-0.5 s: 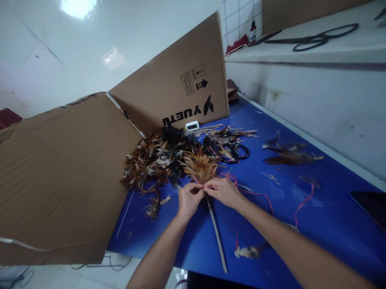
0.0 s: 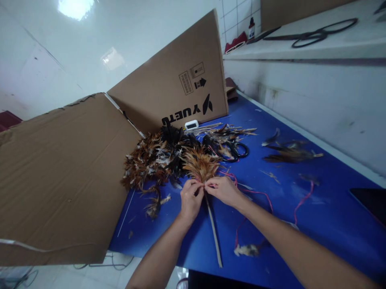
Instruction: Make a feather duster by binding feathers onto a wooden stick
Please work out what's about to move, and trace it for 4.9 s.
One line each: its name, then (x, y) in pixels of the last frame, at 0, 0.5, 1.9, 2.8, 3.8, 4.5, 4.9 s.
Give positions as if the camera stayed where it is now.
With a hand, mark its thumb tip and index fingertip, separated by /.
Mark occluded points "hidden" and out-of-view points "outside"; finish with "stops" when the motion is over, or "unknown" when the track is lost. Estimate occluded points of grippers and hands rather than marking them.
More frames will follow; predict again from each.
left hand: (202, 187)/(207, 185) (201, 187)/(206, 184) (204, 191)/(198, 178) (203, 190)/(198, 181) (203, 192)/(203, 191) stops

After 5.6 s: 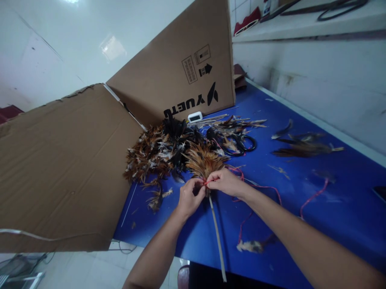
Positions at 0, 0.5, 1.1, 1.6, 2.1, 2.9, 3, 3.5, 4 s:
left hand: (204, 187)/(204, 184) (205, 186)/(207, 188) (205, 188)/(206, 191) (206, 188)/(203, 189) (203, 189)/(205, 189) (201, 189)/(204, 190) (202, 189)/(203, 190) (204, 190)/(206, 190) (202, 193)/(205, 194)

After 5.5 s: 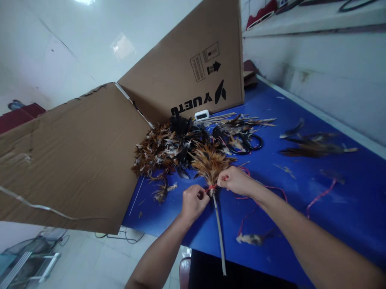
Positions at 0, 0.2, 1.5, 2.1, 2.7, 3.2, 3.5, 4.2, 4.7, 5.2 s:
brown feather duster on a wooden stick: (213, 189) (213, 190) (168, 215) (143, 174) (165, 164) (179, 164) (183, 163) (195, 149) (182, 153) (180, 151)
pink binding string: (246, 173) (247, 173) (198, 194) (182, 172) (184, 164) (197, 178) (210, 177) (225, 148) (213, 153) (213, 156)
left hand: (204, 194)/(206, 196) (205, 190)/(208, 190) (169, 220)/(168, 220) (147, 176)/(141, 174) (166, 168)/(172, 175) (180, 170)/(185, 177) (181, 168)/(188, 171) (198, 156)/(198, 160) (185, 158)/(185, 159) (184, 159)/(183, 159)
right hand: (221, 184)/(220, 187) (221, 185)/(220, 189) (216, 170)/(211, 171) (225, 164)/(221, 165) (218, 175)/(215, 153) (196, 187)/(199, 190) (222, 185)/(224, 192) (282, 158)/(280, 145) outside unknown

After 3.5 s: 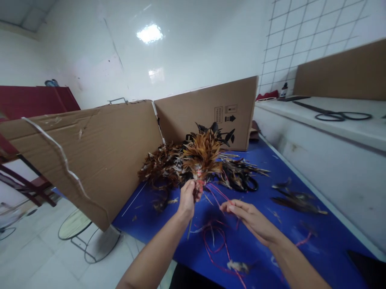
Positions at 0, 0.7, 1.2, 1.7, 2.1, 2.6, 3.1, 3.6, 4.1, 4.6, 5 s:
brown feather duster on a wooden stick: (198, 178) (211, 170) (199, 170) (198, 168) stops
pink binding string: (218, 196) (235, 176) (224, 178) (223, 180) (225, 183) (219, 183) (215, 180) (216, 184) stops
large black-handled scissors: (244, 181) (244, 181) (244, 181) (244, 181) (244, 181) (244, 181) (244, 181) (248, 170) (254, 164) (245, 191) (246, 202)
left hand: (197, 181)/(199, 186) (213, 176)/(211, 180) (201, 174)/(199, 176) (200, 175)/(197, 175) (200, 176)/(197, 176) (196, 175)/(194, 176) (197, 174)/(195, 176) stops
right hand: (228, 205)/(226, 212) (275, 197)/(275, 188) (359, 275)/(347, 265) outside outside (274, 206)/(263, 200) (242, 187)/(243, 172) (252, 176)/(250, 163) (263, 172)/(260, 158) (248, 201)/(243, 188) (243, 205)/(246, 213)

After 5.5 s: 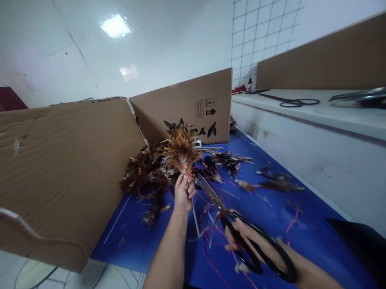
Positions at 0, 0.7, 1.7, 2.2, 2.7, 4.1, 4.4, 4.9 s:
pink binding string: (207, 181) (214, 174) (215, 170) (214, 170) (214, 172) (214, 177) (226, 190) (226, 190)
large black-handled scissors: (232, 221) (218, 211) (215, 205) (215, 205) (216, 206) (218, 207) (220, 207) (225, 213)
right hand: (236, 218)/(234, 240) (219, 205)/(217, 220) (212, 204)/(213, 212) (211, 206)/(216, 215) (212, 207)/(218, 216) (215, 207)/(216, 215) (215, 208)/(220, 217) (221, 213)/(228, 225)

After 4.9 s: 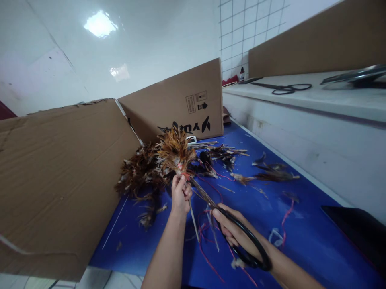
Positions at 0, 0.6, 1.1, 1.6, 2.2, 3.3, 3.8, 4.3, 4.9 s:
brown feather duster on a wooden stick: (181, 171) (183, 171) (185, 171) (186, 170) (188, 171) (191, 171) (191, 172) (194, 172) (195, 174)
large black-handled scissors: (218, 210) (220, 212) (220, 212) (219, 209) (222, 206) stops
left hand: (186, 176)/(183, 180) (188, 177)/(185, 179) (188, 177)/(185, 181) (189, 178)/(186, 182) (190, 178)/(188, 182) (193, 179)/(191, 182) (193, 179)/(192, 182) (195, 180)/(195, 183) (196, 181)/(196, 183)
right hand: (214, 211)/(221, 222) (216, 211)/(220, 221) (219, 211)/(221, 221) (217, 209)/(220, 218) (218, 208)/(221, 213) unknown

